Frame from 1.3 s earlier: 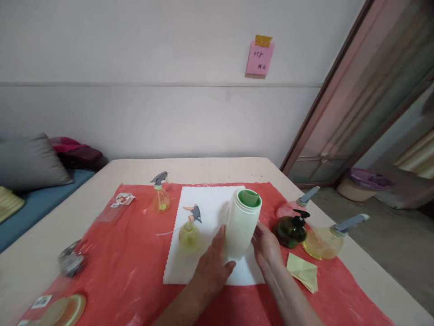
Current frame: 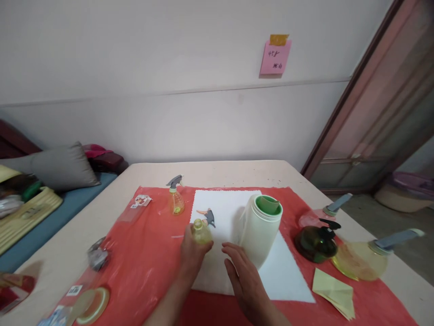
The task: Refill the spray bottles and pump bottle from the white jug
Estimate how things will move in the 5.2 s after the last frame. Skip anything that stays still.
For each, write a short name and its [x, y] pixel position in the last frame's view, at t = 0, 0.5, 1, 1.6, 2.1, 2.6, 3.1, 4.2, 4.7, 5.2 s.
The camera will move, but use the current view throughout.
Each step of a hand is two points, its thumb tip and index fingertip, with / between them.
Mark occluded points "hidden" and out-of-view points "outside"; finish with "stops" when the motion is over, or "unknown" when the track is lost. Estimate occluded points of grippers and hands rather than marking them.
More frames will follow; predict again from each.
round yellow spray bottle body: [201, 234] [167, 220] [154, 220] [153, 219] [179, 224] [202, 238] [209, 244] [212, 248] [205, 243] [211, 245]
grey spray head with orange trigger: [209, 216] [209, 216] [205, 216] [201, 219] [256, 275] [271, 276] [215, 228] [213, 229] [212, 226] [215, 225]
left hand: [209, 240]/[197, 227] [176, 220]/[161, 213] [163, 219]/[149, 212] [162, 217]/[146, 211] [187, 232]/[172, 215] [203, 247]/[196, 223] [205, 251]/[203, 228] [213, 260]/[208, 231] [201, 252]/[201, 227] [214, 251]/[212, 223]
right hand: [229, 260]/[221, 250] [214, 242]/[213, 234] [205, 219]/[207, 221] [201, 222]/[197, 217] [238, 278]/[243, 250] [245, 285]/[249, 273] [207, 236]/[213, 241] [210, 243]/[213, 242] [207, 234]/[210, 239] [198, 216]/[205, 213]

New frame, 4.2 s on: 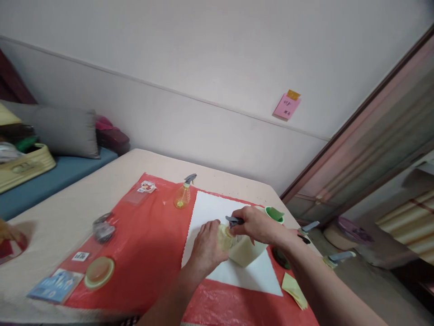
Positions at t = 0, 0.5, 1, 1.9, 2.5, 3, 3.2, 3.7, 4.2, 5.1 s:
round yellow spray bottle body: [223, 238] [216, 234] [222, 236] [227, 254] [224, 246] [222, 238] [221, 238] [218, 237] stops
grey spray head with orange trigger: [235, 222] [230, 221] [236, 220] [232, 214] [230, 212] [228, 210] [228, 210] [232, 213] [232, 212] [228, 211]
left hand: [224, 248]/[221, 225] [212, 241]/[215, 221] [222, 242]/[226, 219] [233, 263]/[231, 230] [229, 256]/[225, 230] [224, 251]/[220, 222] [223, 249]/[219, 222] [214, 235]/[215, 219] [217, 237]/[214, 218] [215, 232]/[217, 220]
right hand: [234, 231]/[237, 231] [227, 225]/[230, 229] [228, 209]/[227, 209] [231, 218]/[235, 213] [228, 216]/[238, 218] [228, 222]/[236, 218] [227, 221]/[237, 219] [226, 220]/[226, 216] [222, 219]/[222, 214] [216, 222]/[222, 215]

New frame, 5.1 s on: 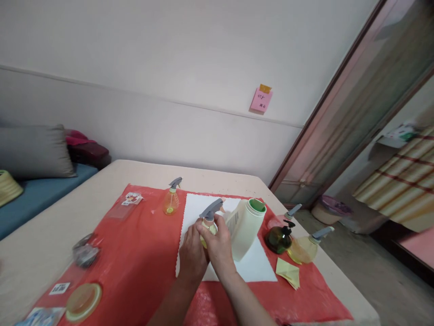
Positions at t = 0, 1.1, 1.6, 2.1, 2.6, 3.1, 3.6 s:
round yellow spray bottle body: [207, 235] [284, 277] [268, 236] [260, 214] stops
grey spray head with orange trigger: [212, 211] [306, 258] [280, 219] [267, 200] stops
grey spray head with green trigger: [175, 184] [175, 184] [175, 184] [175, 184] [175, 184] [173, 176] [171, 166]
left hand: [203, 234]/[204, 222] [230, 254]/[219, 230] [219, 242]/[210, 227] [211, 237]/[206, 225] [184, 217]/[176, 212] unknown
right hand: [201, 224]/[207, 216] [295, 264]/[296, 258] unknown

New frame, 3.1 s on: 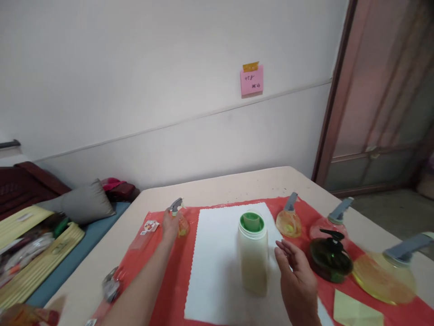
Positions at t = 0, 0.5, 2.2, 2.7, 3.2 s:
round yellow spray bottle body: [181, 225] [181, 225] [203, 245] [211, 261] [207, 260]
grey spray head with green trigger: [168, 200] [158, 194] [235, 235] stops
right hand: [278, 246]/[280, 242] [277, 245]/[278, 241] [278, 243]/[282, 241] [273, 242]/[277, 241] [270, 244]/[269, 242]

